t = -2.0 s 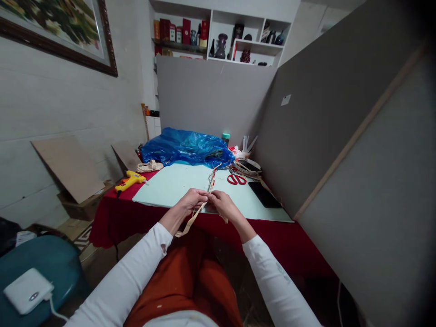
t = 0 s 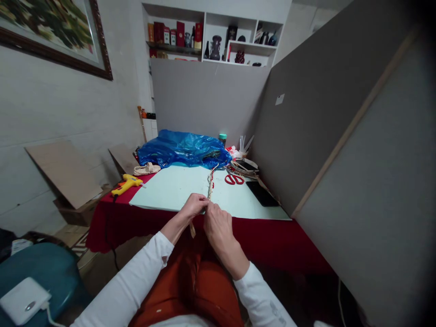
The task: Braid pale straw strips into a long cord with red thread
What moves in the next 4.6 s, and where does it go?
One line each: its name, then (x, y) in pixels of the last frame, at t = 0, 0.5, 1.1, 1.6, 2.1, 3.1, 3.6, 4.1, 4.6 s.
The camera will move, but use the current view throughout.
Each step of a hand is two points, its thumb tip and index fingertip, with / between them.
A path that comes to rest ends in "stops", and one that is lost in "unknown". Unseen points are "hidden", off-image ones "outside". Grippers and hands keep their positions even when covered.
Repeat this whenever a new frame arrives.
left hand: (211, 204)/(210, 206) (210, 203)/(209, 202) (206, 204)/(209, 206) (205, 196)/(205, 201) (214, 203)/(207, 207) (209, 204)/(208, 206) (204, 205)/(203, 204) (203, 208)/(207, 212) (210, 218)/(213, 218)
right hand: (212, 212)/(207, 209) (208, 195)/(207, 200) (206, 200)/(208, 208) (208, 199)/(206, 203) (210, 202)/(211, 204) (214, 197)/(212, 204) (203, 199)/(207, 211) (206, 200)/(205, 210) (208, 201)/(206, 206)

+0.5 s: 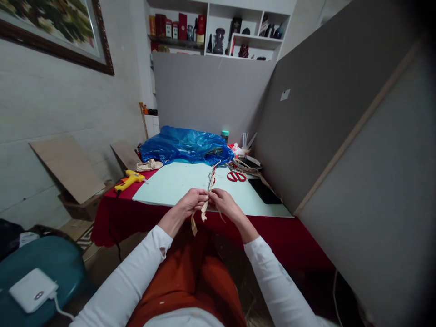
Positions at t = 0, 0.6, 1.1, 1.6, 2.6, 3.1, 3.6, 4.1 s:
left hand: (212, 200)/(212, 199) (209, 201)/(211, 202) (207, 193)/(208, 198) (216, 200)/(209, 204) (212, 201)/(210, 202) (206, 202)/(205, 200) (205, 205)/(210, 209) (212, 215)/(216, 214)
right hand: (211, 192)/(209, 197) (209, 196)/(210, 205) (210, 195)/(209, 200) (212, 199)/(213, 201) (217, 194)/(214, 200) (206, 196)/(210, 208) (208, 196)/(207, 207) (211, 198)/(208, 203)

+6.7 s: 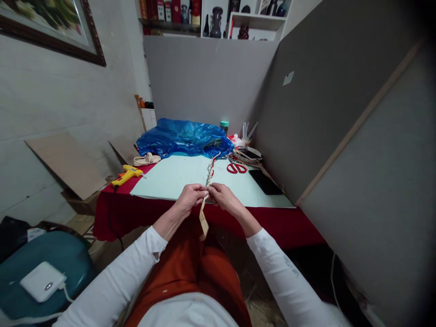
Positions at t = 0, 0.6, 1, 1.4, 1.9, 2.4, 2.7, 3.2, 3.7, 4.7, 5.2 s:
left hand: (210, 194)/(209, 194) (209, 199)/(212, 205) (211, 212)/(216, 209) (210, 198)/(212, 189) (209, 201)/(213, 200) (214, 197)/(210, 199) stops
right hand: (209, 187)/(210, 197) (211, 193)/(213, 202) (210, 195)/(207, 198) (210, 194)/(209, 198) (213, 195)/(214, 194) (212, 198)/(213, 198) (213, 196)/(215, 204) (218, 196)/(217, 201) (222, 199)/(220, 206) (221, 212)/(221, 226) (234, 208)/(229, 221)

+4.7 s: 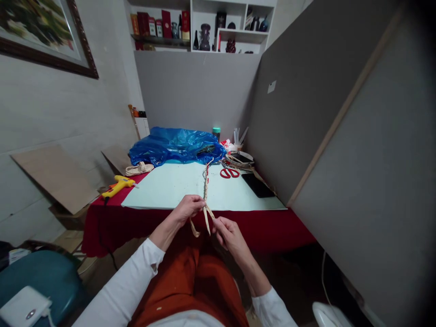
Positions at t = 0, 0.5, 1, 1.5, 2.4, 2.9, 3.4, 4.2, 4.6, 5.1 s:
braided straw cord with red thread: (206, 193) (205, 193) (204, 187) (208, 178) (212, 174) (213, 174) (211, 174) (208, 178) stops
left hand: (209, 205)/(205, 208) (208, 204)/(203, 207) (205, 196)/(203, 202) (205, 184)/(204, 188) (219, 157)/(218, 157) (216, 157)/(216, 158) (215, 157)/(214, 158) (217, 160)/(215, 164) (214, 164)/(211, 162) (217, 161)/(216, 161)
right hand: (213, 220)/(214, 234) (226, 215)/(222, 228) (220, 184)/(219, 187) (210, 158)/(209, 160) (217, 155)/(218, 153) (216, 158)/(216, 160) (214, 158)/(213, 159) (214, 160)/(213, 164) (213, 160)/(213, 161) (215, 163)/(218, 160)

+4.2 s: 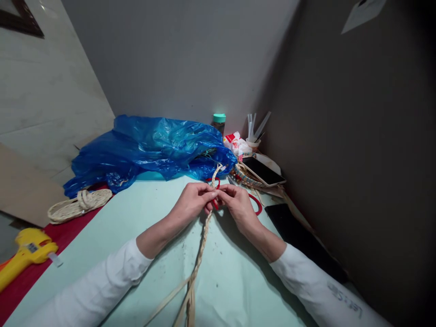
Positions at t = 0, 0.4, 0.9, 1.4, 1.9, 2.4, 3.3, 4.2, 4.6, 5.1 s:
braided straw cord with red thread: (204, 238) (201, 233) (202, 233) (202, 233) (196, 233) (189, 236) (188, 235) (196, 233) (195, 233) (193, 229)
left hand: (221, 193)/(218, 200) (216, 196)/(209, 191) (221, 197)/(219, 192) (216, 192)/(212, 189) (214, 191)/(213, 189) (217, 195)/(218, 192) (218, 192)/(220, 190) (218, 190)/(216, 187) (221, 193)/(219, 191) (216, 186)/(214, 187)
right hand: (214, 191)/(214, 195) (214, 191)/(214, 188) (218, 191)/(223, 185) (217, 190)/(216, 193) (216, 187)/(221, 198) (220, 188)/(208, 183) (226, 182)/(221, 186) (220, 184)/(220, 188) (219, 188)/(219, 191) (216, 187)/(216, 194)

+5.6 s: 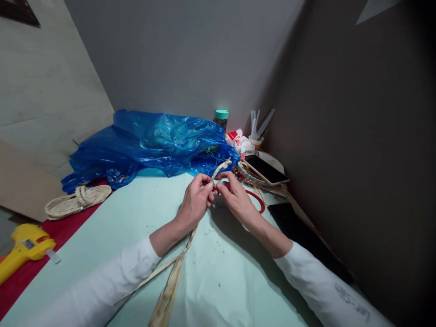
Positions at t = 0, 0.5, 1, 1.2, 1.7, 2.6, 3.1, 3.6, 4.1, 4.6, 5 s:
braided straw cord with red thread: (193, 232) (190, 230) (189, 233) (187, 238) (185, 238) (188, 233) (186, 233) (186, 231) (185, 229) (187, 230) (188, 233)
left hand: (215, 185)/(215, 186) (217, 187)/(214, 186) (214, 189)/(212, 187) (211, 190)/(211, 190) (214, 193)/(211, 190) (211, 185)/(207, 187) (210, 190)/(208, 189) (212, 189)/(211, 186) (207, 185)/(207, 187) (206, 188)/(203, 191) (209, 193)/(207, 194)
right hand: (218, 183)/(217, 181) (216, 193)/(218, 193) (222, 193)/(212, 193) (213, 197)/(211, 197) (219, 194)/(212, 192) (221, 187)/(221, 193) (221, 188)/(222, 195) (218, 185)/(214, 188) (212, 193)/(208, 197) (214, 192)/(210, 197) (218, 185)/(214, 188)

